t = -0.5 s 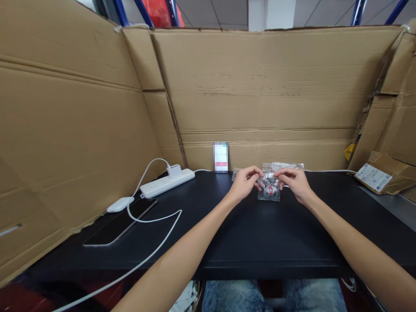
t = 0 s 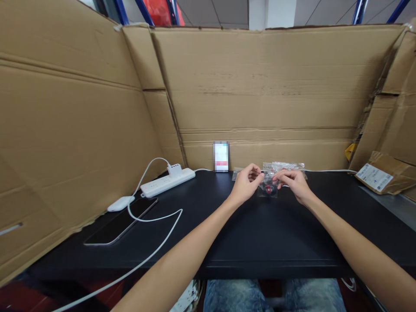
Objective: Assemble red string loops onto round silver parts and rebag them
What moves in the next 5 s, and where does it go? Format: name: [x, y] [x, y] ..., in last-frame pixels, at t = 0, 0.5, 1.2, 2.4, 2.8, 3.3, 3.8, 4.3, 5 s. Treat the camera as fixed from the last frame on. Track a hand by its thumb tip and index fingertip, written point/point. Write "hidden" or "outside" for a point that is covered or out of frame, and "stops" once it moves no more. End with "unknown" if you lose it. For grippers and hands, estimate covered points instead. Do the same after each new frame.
clear plastic bag with silver parts: [268, 186] [268, 187] [267, 189] [258, 176] [231, 172] [235, 175] stops
left hand: [264, 175]/[262, 174] [269, 179]/[269, 183] [264, 180]/[263, 187] [258, 177]/[256, 177] [230, 171]/[227, 175] [234, 175]/[229, 171] [248, 181]/[243, 172] [253, 186]/[253, 175] [255, 183]/[252, 172]
right hand: [277, 176]/[274, 181] [271, 179]/[274, 177] [271, 180]/[272, 182] [275, 179]/[276, 176] [274, 184]/[274, 185] [273, 187]/[273, 188] [283, 182]/[282, 171] [280, 184]/[281, 181] [279, 184]/[284, 185]

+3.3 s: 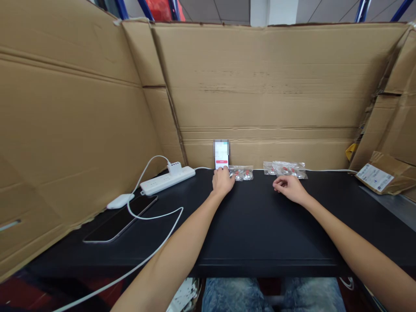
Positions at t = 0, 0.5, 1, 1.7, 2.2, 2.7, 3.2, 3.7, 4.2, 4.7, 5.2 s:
clear plastic zip bag: hidden [283, 178] [284, 177] [283, 178] [282, 186] [272, 189] [266, 183] [267, 180] [265, 179] [266, 177] [264, 185]
left hand: [234, 173]/[229, 170] [248, 180]/[243, 171] [254, 185]/[253, 174] [255, 182]/[252, 171] [270, 188]/[265, 187] [276, 192]/[272, 188] [271, 182]/[268, 179] [267, 179]/[266, 179] [263, 176]/[262, 176] [264, 175]/[264, 171] [265, 176]/[262, 181]
right hand: [274, 186]/[274, 188] [283, 182]/[283, 170] [280, 184]/[281, 180] [279, 183]/[284, 185] [282, 183]/[285, 176] [273, 179]/[274, 179] [273, 177]/[275, 173] [277, 177]/[272, 176] [278, 175]/[274, 169] [271, 180]/[270, 179] [272, 179]/[272, 180]

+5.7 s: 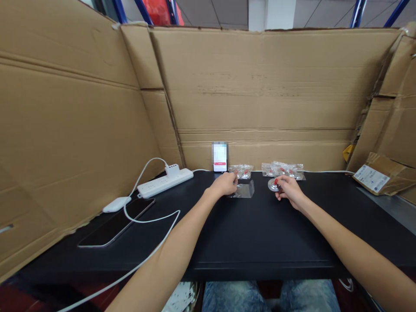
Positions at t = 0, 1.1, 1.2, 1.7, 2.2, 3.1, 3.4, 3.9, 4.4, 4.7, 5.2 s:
clear plastic zip bag: [243, 189] [230, 191] stops
round silver disc: hidden hidden hidden [263, 183] [259, 182] [260, 187] [259, 188] [258, 190] hidden hidden hidden
round silver disc: [274, 185] [271, 185] [271, 183] [274, 194] [273, 188] [273, 192] stops
red string loop: hidden hidden hidden [262, 184] [262, 187] [262, 193] [265, 203] stops
left hand: [234, 186]/[237, 186] [268, 187]/[270, 178] [265, 185]/[269, 180] [259, 178]/[262, 182] [263, 183]/[265, 182] [257, 185]/[260, 185] [258, 186]/[258, 188] [254, 183]/[253, 189] [271, 196]/[271, 192] [272, 199]/[272, 196] [273, 200]/[271, 198]
right hand: [274, 180]/[276, 183] [270, 176]/[271, 185] [271, 176]/[272, 184] [271, 186]/[273, 191] [266, 188]/[264, 186] [267, 193]/[270, 197] [268, 197]/[269, 199] [275, 193]/[274, 196] [273, 194]/[273, 195] [273, 189]/[271, 193] [274, 181]/[275, 184]

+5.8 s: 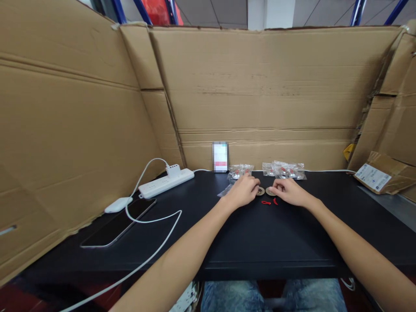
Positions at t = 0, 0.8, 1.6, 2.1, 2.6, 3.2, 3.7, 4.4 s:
round silver disc: [261, 191] [259, 190] [264, 180] stops
red string loop: [266, 203] [262, 202] [267, 184] stops
left hand: [259, 186]/[261, 188] [258, 190]/[260, 188] [263, 181]/[264, 181] [269, 184]/[270, 182] [270, 186]/[274, 183] [265, 183]/[265, 181] [264, 183]/[264, 180] [266, 179]/[266, 183]
right hand: [270, 190]/[275, 194] [265, 199]/[266, 202] [266, 187]/[264, 187] [270, 184]/[270, 187] [272, 183]/[271, 187] [267, 187]/[265, 187] [264, 190]/[265, 177] [266, 190]/[263, 179]

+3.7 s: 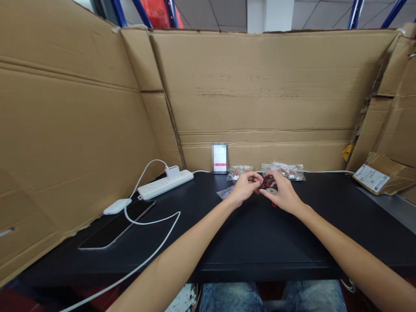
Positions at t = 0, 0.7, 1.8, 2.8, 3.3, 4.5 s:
round silver disc: [266, 182] [266, 183] [259, 192] stops
round silver disc: [269, 193] [269, 193] [269, 193] [262, 185] [261, 183] [266, 183]
red string loop: [268, 184] [266, 185] [258, 192] hidden hidden hidden
red string loop: [274, 205] [274, 205] hidden hidden [268, 184] hidden
right hand: [263, 191]/[264, 178] [265, 191]/[262, 180] [274, 184]/[277, 188] [272, 177]/[274, 180] [266, 184]/[266, 183] [271, 184]/[270, 187]

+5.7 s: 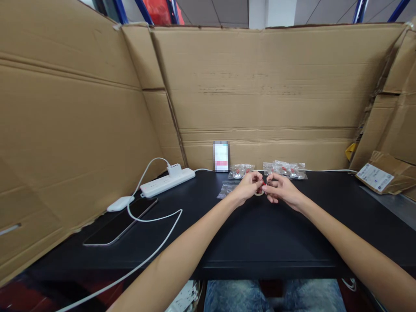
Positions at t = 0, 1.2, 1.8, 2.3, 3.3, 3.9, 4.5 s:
red string loop: [264, 186] [272, 180] [263, 177] stops
left hand: [267, 182]/[262, 181] [263, 187]/[260, 184] [261, 176]/[264, 178] [263, 176]/[265, 175] stops
right hand: [264, 188]/[267, 184] [269, 181]/[268, 177] [267, 183]/[262, 176] [267, 184]/[264, 175] [270, 179]/[269, 180] [264, 185]/[270, 182] [270, 184]/[269, 181]

